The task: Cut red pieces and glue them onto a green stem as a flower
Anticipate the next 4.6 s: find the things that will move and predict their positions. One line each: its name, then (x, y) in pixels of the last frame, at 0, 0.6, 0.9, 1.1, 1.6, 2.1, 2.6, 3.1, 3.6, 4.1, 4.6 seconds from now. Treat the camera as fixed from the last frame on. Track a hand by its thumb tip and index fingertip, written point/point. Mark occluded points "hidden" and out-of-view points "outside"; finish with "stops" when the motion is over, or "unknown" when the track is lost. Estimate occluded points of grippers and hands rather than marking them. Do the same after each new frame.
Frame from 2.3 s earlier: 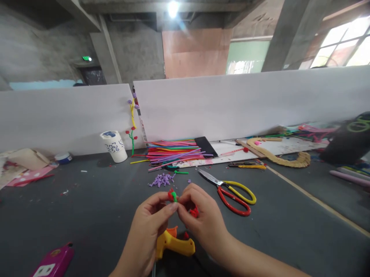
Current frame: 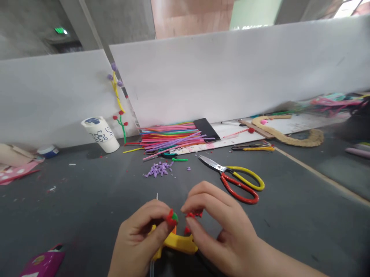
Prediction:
green pipe-cleaner stem with red flower: (173, 218) (172, 224) (174, 243) (175, 245) (174, 237) (158, 202) (144, 182) (159, 196) (158, 199) (156, 196) (158, 201)
yellow hot glue gun: (171, 240) (171, 240) (171, 240) (171, 240) (171, 240) (159, 236) (158, 229) (204, 196) (205, 201) (198, 193) (205, 209)
left hand: (174, 218)/(175, 225) (172, 222)/(175, 226) (171, 240)/(178, 245) (172, 241)/(178, 246) (170, 235)/(176, 239) (161, 204)/(161, 205) (147, 187)/(146, 186) (163, 200)/(162, 202) (159, 203)/(159, 208) (160, 198)/(157, 202) (157, 204)/(159, 206)
right hand: (192, 216)/(183, 221) (182, 221)/(177, 225) (182, 241)/(181, 244) (182, 238)/(184, 244) (185, 237)/(173, 236) (175, 237)/(175, 232) (176, 243)/(168, 229) (193, 206)/(196, 218) (196, 211)/(199, 230) (209, 233)/(189, 223) (195, 225)/(192, 225)

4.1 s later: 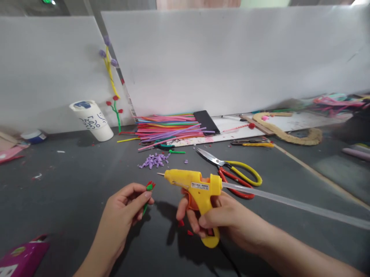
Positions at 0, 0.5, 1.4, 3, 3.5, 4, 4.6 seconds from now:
green pipe-cleaner stem with red flower: (150, 188) (152, 193) (152, 196) (151, 195) (136, 183) (142, 187) (158, 195)
yellow hot glue gun: (197, 187) (202, 203) (213, 212) (213, 212) (184, 219) (137, 232) (164, 235)
left hand: (154, 190)/(151, 195) (151, 197)/(153, 198) (145, 203)/(150, 208) (144, 201)/(148, 209) (133, 191)/(134, 193) (139, 193)/(140, 196) (156, 199)/(155, 203)
right hand: (206, 229)/(185, 218) (191, 221)/(188, 220) (196, 228)/(195, 223) (198, 227)/(194, 212) (184, 234)/(183, 227) (145, 243)/(151, 217) (191, 225)/(188, 231)

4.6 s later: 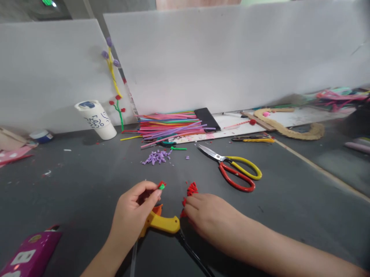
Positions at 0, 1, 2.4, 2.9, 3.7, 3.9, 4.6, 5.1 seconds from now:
green pipe-cleaner stem with red flower: (161, 187) (176, 198) (175, 197) (179, 200) (181, 203) stops
left hand: (159, 190)/(158, 195) (169, 204)/(172, 209) (172, 202)/(174, 205) (173, 207)/(176, 209) (175, 209)/(180, 216) stops
right hand: (193, 215)/(190, 220) (195, 211)/(194, 217) (193, 200)/(188, 201) (192, 203)/(188, 206) (188, 204)/(189, 209) (188, 203)/(190, 208) (189, 202)/(190, 207) (191, 201)/(190, 208)

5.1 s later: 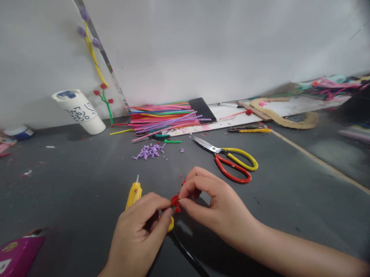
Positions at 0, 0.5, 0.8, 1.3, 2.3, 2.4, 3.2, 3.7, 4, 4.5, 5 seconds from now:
green pipe-cleaner stem with red flower: (175, 202) (174, 201) (174, 201) (174, 202) (139, 178) (126, 172) (145, 180) stops
yellow hot glue gun: (135, 196) (135, 196) (135, 196) (135, 196) (133, 220) (137, 215) (197, 198) stops
left hand: (167, 208)/(173, 218) (167, 208)/(173, 217) (165, 208)/(172, 217) (167, 208)/(173, 217) (138, 182)/(139, 180) (124, 176)/(128, 175) (143, 184)/(143, 189) stops
right hand: (184, 198)/(183, 206) (186, 197)/(182, 204) (188, 196)/(183, 202) (186, 198)/(181, 207) (151, 225)/(145, 219) (158, 219)/(150, 210) (185, 214)/(184, 202) (188, 211)/(187, 191) (188, 212)/(189, 191) (185, 210)/(189, 192) (186, 213)/(188, 192)

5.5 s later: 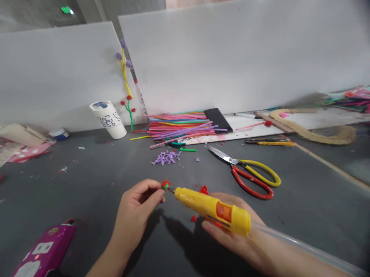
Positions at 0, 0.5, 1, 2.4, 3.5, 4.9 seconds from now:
green pipe-cleaner stem with red flower: (166, 185) (152, 180) (172, 191) (187, 205) (192, 210) (190, 208)
yellow hot glue gun: (214, 211) (159, 232) (185, 237) stops
small red petal piece: (194, 219) (194, 219) (195, 218) (192, 208) (194, 209) (197, 208)
left hand: (164, 189)/(164, 194) (152, 183)/(152, 185) (172, 193)/(171, 198) (189, 212)/(188, 209) (189, 215)/(191, 224) (190, 211)/(189, 212)
right hand: (200, 220)/(206, 229) (176, 245)/(171, 231) (199, 217)/(197, 220) (198, 208)/(197, 215) (203, 209)/(202, 217) (204, 202)/(205, 213)

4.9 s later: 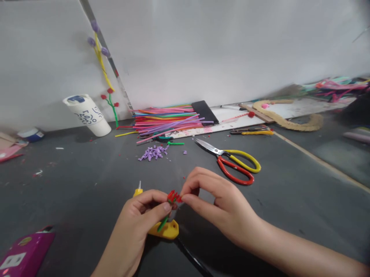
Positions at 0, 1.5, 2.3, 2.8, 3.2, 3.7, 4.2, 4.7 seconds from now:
green pipe-cleaner stem with red flower: (172, 200) (175, 203) (175, 203) (175, 201) (174, 203) (179, 215) (177, 212) (176, 210)
left hand: (173, 203)/(172, 204) (177, 209)/(175, 213) stops
right hand: (186, 193)/(186, 204) (184, 198)/(182, 203) (189, 199)/(180, 200) (185, 201)/(181, 202) (187, 205)/(187, 207) (192, 217)/(188, 223) (190, 215)/(184, 221) (187, 216)/(183, 222)

